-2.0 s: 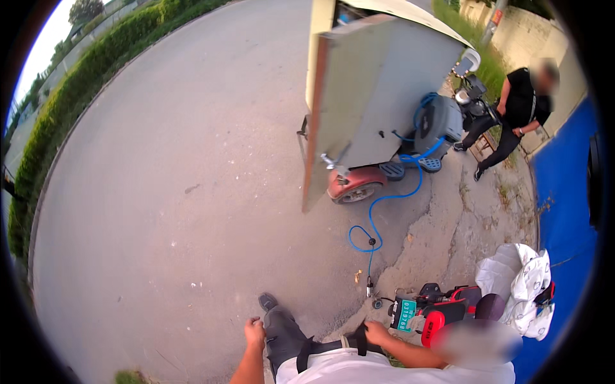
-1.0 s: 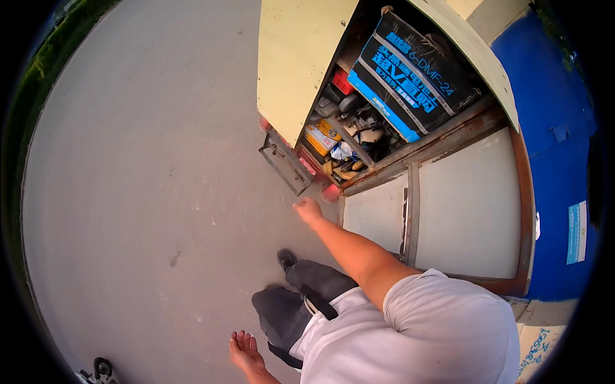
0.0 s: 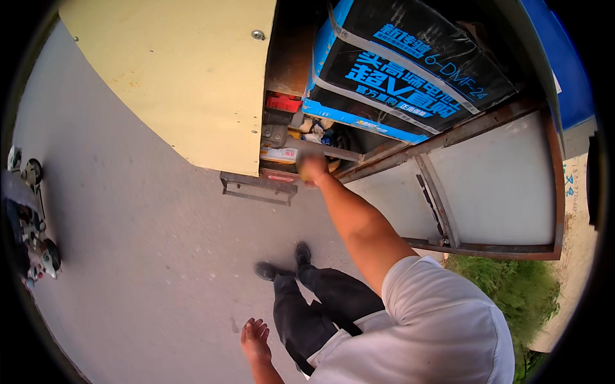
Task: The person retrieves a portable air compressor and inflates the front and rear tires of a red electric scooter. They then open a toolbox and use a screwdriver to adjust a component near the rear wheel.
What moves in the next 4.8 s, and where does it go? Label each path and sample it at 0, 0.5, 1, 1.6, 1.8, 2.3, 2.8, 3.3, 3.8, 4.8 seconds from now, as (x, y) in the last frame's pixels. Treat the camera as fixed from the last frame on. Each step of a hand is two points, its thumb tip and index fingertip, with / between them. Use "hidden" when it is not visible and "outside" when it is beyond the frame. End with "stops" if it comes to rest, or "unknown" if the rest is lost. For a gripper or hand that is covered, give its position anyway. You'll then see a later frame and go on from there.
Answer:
yellow metal tin box (base): (283, 155) (279, 156) (309, 160) (324, 196) (335, 229) (423, 290) (468, 248) (458, 224) (426, 211) (426, 214)
left hand: (248, 324)/(254, 320) (271, 313)/(275, 309) (271, 313)/(275, 309) (271, 293)/(273, 289) (281, 257)/(274, 247) (401, 309)/(411, 273) (457, 257)/(457, 231) (452, 230)/(449, 215) (421, 212)/(422, 204) (410, 200)/(412, 196)
right hand: (308, 160)/(307, 156) (286, 151)/(291, 149) (310, 160)/(320, 156) (322, 202)/(327, 204) (335, 232)/(342, 232) (418, 283)/(409, 281) (465, 248)/(454, 238) (458, 227)/(449, 221) (429, 212)/(422, 207) (416, 215)/(425, 214)

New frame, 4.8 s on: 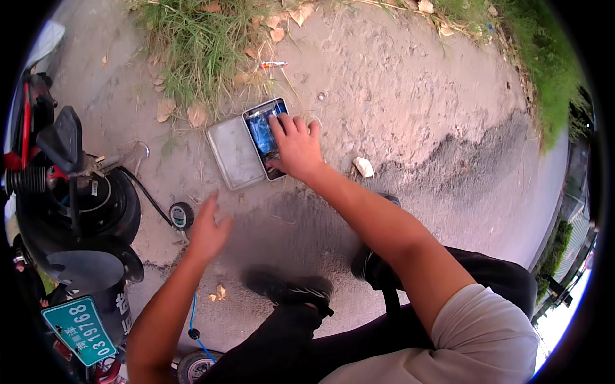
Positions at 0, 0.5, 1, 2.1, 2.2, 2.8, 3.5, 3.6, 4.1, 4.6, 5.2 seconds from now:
yellow metal tin box (base): (268, 136) (268, 136) (268, 136) (268, 136) (268, 136) (268, 136) (268, 136) (268, 136) (275, 120) (272, 132) (272, 132)
blue glue can: (261, 132) (263, 121) (205, 143) (208, 146) (208, 146) (208, 146) (208, 146) (208, 146) (208, 146) (216, 145) (193, 197)
metal can cap with brush: hidden hidden hidden (233, 152) (233, 152) (233, 152) (233, 152) (233, 152) (233, 152) (236, 150) (189, 184)
blue-handled reamer tool: hidden hidden hidden (266, 203) (259, 203) (253, 180) stops
screwdriver-like tool with rounded blue handle: hidden hidden (276, 119) (276, 119) (276, 119) (279, 109) (283, 96) (322, 106) (304, 102) (303, 184) hidden
left hand: (224, 219)/(212, 192) (247, 227)/(241, 210) (223, 214)/(222, 202) (249, 198)/(255, 188) (248, 194)/(254, 183) (244, 208)/(245, 194) (250, 206)/(254, 197) (251, 206)/(256, 197) (246, 212)/(252, 204) (223, 168)/(218, 136) (209, 199)/(181, 180)
right hand: (273, 161)/(273, 118) (270, 149)/(278, 122) (231, 158)/(228, 143) (262, 176)/(271, 169) (252, 183)/(259, 174) (284, 112)/(286, 105) (280, 111)/(289, 103) (300, 117)/(309, 113) (298, 111)/(309, 106) (289, 189)/(291, 187) (257, 192)/(260, 174)

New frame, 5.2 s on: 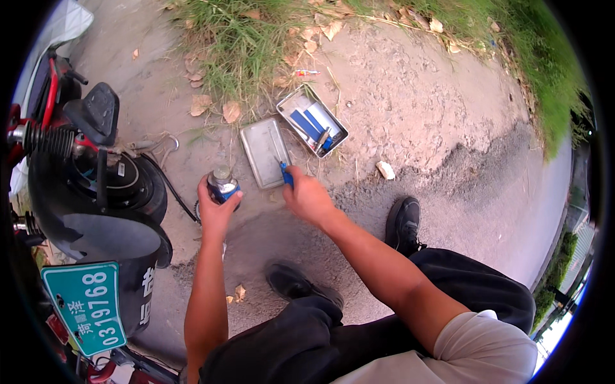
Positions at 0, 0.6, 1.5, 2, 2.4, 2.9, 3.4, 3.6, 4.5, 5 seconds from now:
blue glue can: (224, 189) (238, 194) (273, 205) (278, 208) (284, 224) (264, 291) (270, 245) (263, 281) (275, 304) (269, 275)
blue-handled reamer tool: (286, 174) (323, 136) (286, 171) (294, 173) (299, 187) (285, 235) (277, 213) (276, 234) (261, 266) (249, 242)
left hand: (240, 193)/(212, 173) (253, 204)/(224, 177) (279, 216)/(251, 190) (285, 219)/(261, 193) (297, 235)/(280, 209) (257, 282)/(298, 252) (288, 254)/(257, 214) (272, 283)/(271, 240) (255, 287)/(286, 259) (252, 262)/(256, 229)
right hand: (291, 187)/(293, 171) (323, 143)/(328, 131) (264, 175)/(281, 185) (278, 174)/(291, 181) (285, 193)/(299, 197) (279, 250)/(278, 236) (263, 219)/(280, 216) (263, 244)/(276, 233) (253, 271)/(262, 247) (255, 249)/(254, 229)

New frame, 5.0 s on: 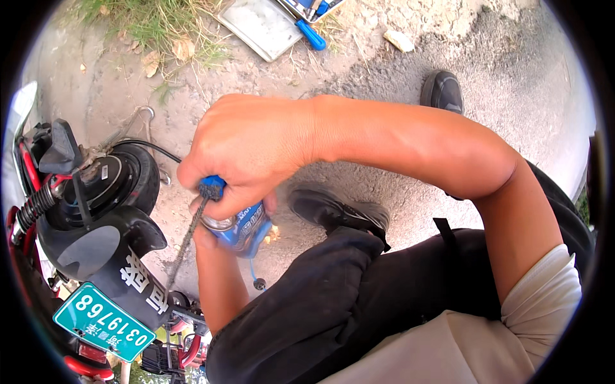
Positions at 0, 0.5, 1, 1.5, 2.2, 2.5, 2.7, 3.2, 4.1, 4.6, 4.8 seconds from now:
blue glue can: (240, 227) (224, 103) (229, 86) (228, 84) (220, 75) (228, 80) (215, 75) stops
metal can cap with brush: hidden (205, 101) (219, 90) (218, 90) (218, 97) (240, 103) (205, 89) (176, 109) (163, 128) stops
blue-handled reamer tool: (211, 188) (264, 110) (255, 82) (260, 81) (289, 80) (295, 93) (287, 88) (276, 91) (250, 92) (252, 91) (256, 93)
left hand: (228, 209)/(241, 160) (241, 113)/(200, 91) (228, 99)/(217, 76) (231, 95)/(209, 82) (232, 103)/(212, 89) (250, 110)/(229, 95) (221, 93)/(204, 89) (186, 113)/(172, 111) (163, 131)/(165, 130) stops
right hand: (214, 198)/(210, 170) (249, 128)/(241, 89) (244, 98)/(238, 81) (246, 97)/(241, 81) (278, 85)/(289, 87) (287, 96)/(295, 90) (283, 95)/(290, 83) (275, 98)/(276, 84) (249, 101)/(247, 86) (253, 102)/(248, 83) (258, 103)/(252, 82)

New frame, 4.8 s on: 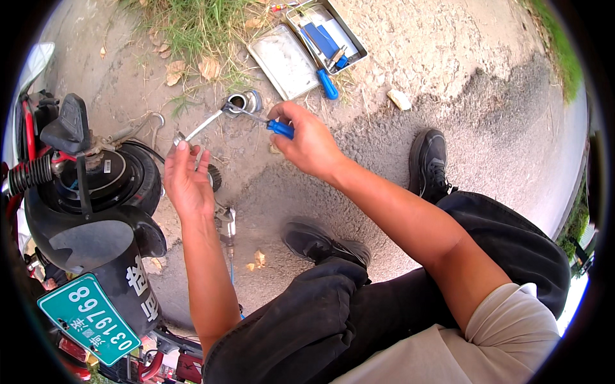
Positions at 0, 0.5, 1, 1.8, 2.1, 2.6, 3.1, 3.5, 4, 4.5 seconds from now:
metal can cap with brush: (181, 140) (191, 141) (189, 143) (180, 143) (176, 144) (182, 145) (178, 147) (174, 149) (189, 133) (233, 104)
blue-handled reamer tool: (278, 128) (274, 123) (264, 119) (270, 127) (273, 130) (261, 126) (264, 138) (269, 142) (282, 137) (279, 129)
left hand: (181, 144)/(181, 142) (192, 146)/(188, 142) (189, 149)/(189, 146) (182, 151)/(181, 144) (178, 149)/(177, 144) (182, 151)/(185, 147) (174, 154)/(179, 149) (172, 155)/(177, 148) (199, 137)/(186, 131) (237, 147)/(216, 134)
right hand: (277, 137)/(276, 117) (270, 133)/(271, 118) (268, 125)/(264, 118) (267, 134)/(271, 119) (269, 137)/(274, 119) (258, 133)/(261, 128) (261, 133)/(256, 136) (268, 137)/(262, 143) (279, 138)/(278, 134) (276, 133)/(274, 121)

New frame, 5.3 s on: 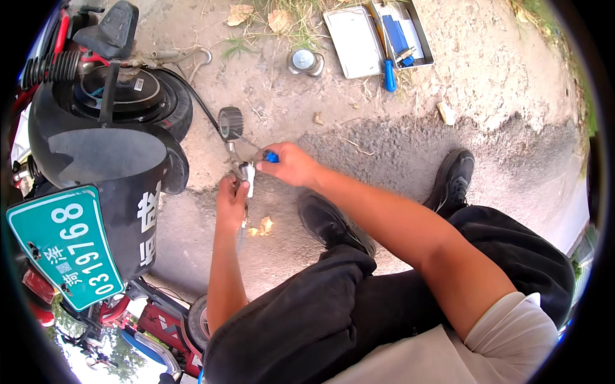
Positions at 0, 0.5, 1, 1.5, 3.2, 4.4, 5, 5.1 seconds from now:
blue-handled reamer tool: (271, 156) (243, 145) (226, 65) (232, 69) (251, 160) (213, 180) (209, 183) (208, 182)
tire inflator gun with pressure gauge: (237, 156) (224, 152) (217, 156) (223, 159) (262, 148) stops
left hand: (247, 184)/(239, 177) (243, 185)/(225, 174) (231, 183)/(216, 180) (240, 186)/(223, 183) (261, 174)/(252, 165) (140, 163)/(136, 143) (141, 157)/(133, 138) (140, 157)/(133, 139)
right hand: (259, 167)/(263, 164) (233, 159)/(235, 158) (209, 81)/(214, 86) (218, 85)/(224, 86) (252, 173)/(258, 166) (210, 185)/(218, 183) (207, 188)/(216, 188) (206, 188)/(215, 188)

